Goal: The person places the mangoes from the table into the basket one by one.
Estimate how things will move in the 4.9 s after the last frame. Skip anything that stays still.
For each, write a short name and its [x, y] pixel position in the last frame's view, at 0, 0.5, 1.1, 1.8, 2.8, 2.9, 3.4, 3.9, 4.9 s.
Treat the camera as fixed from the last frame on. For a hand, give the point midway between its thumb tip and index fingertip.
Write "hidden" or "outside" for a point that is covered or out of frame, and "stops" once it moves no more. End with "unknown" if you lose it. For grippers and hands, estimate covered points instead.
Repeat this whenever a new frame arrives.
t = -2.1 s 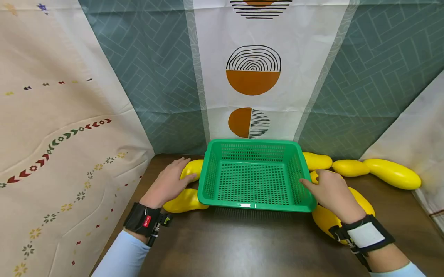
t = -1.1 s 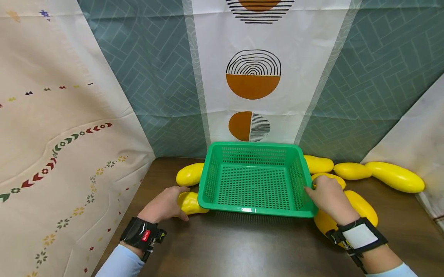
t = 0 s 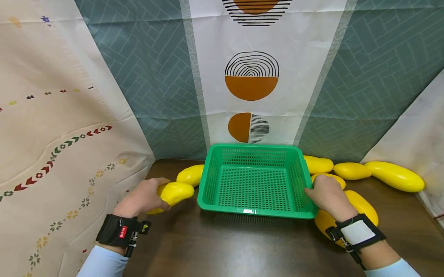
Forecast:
wrinkled yellow mango: [170, 195] [201, 166] [238, 179] [237, 197] [235, 200] stops
left hand: [169, 195] [198, 167] [236, 179] [236, 197] [234, 190] [231, 182] [196, 157] [193, 172] [191, 177]

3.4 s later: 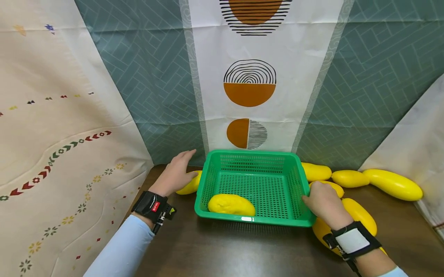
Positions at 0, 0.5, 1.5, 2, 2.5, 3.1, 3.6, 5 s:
smooth yellow mango: [191, 183] [191, 180] [192, 180] [187, 185] [181, 179] [196, 155] [229, 162] [235, 182]
left hand: [195, 162] [192, 177] [189, 182] [183, 187] [176, 179] [191, 157] [222, 164] [227, 183]

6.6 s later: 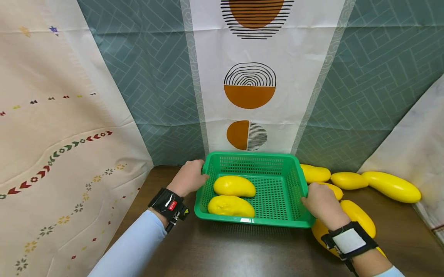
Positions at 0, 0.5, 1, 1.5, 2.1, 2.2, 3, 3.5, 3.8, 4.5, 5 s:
orange-yellow oval mango: hidden hidden [331, 214] [331, 214] [331, 214] [331, 214] [330, 213] [332, 213] [333, 200] [285, 174] [266, 189]
left hand: [205, 171] [203, 186] [202, 185] [199, 184] [196, 184] stops
right hand: [304, 201] [304, 201] [315, 194] [341, 201] [343, 207] [340, 207] [325, 211] [326, 208] [326, 195] [280, 171] [260, 190]

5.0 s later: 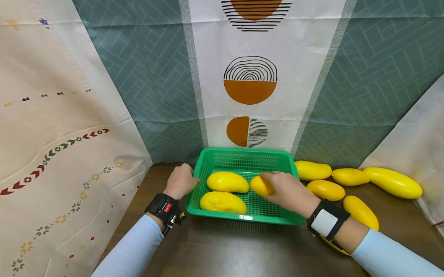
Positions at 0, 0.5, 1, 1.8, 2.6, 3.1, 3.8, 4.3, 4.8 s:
orange-yellow oval mango: [267, 187] [266, 200] [266, 207] stops
small orange-yellow mango: [309, 200] [309, 200] [309, 200] [309, 200] [309, 200] [308, 200] [306, 198] [310, 193] [313, 182]
right hand: [261, 188] [259, 199] [257, 207] [261, 198] [308, 184] [302, 197] [303, 198] [305, 193] [311, 180]

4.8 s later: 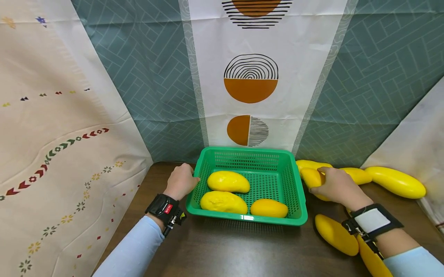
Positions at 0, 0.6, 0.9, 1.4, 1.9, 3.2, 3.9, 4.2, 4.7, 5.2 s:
small orange-yellow mango: [315, 182] [306, 160] [290, 157] [269, 172] [268, 181] [267, 189] stops
right hand: [313, 180] [305, 158] [287, 156] [266, 172] [266, 182] [264, 187] [262, 188] [269, 173] [313, 164] [322, 184]

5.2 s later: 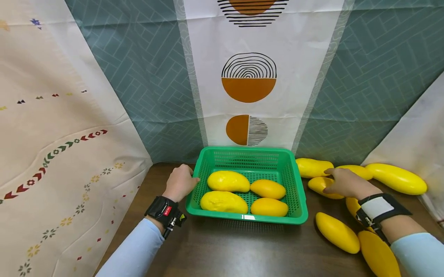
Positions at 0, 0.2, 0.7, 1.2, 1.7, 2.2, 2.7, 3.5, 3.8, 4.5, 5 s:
small orange-yellow mango: [327, 187] [326, 187] [325, 186] [325, 187] [324, 190] [319, 184] [310, 160] [269, 166] [268, 170] [265, 173] [265, 173]
right hand: [322, 182] [319, 185] [321, 190] [321, 190] [319, 190] [316, 184] [307, 160] [265, 168] [262, 169] [264, 174] [267, 166]

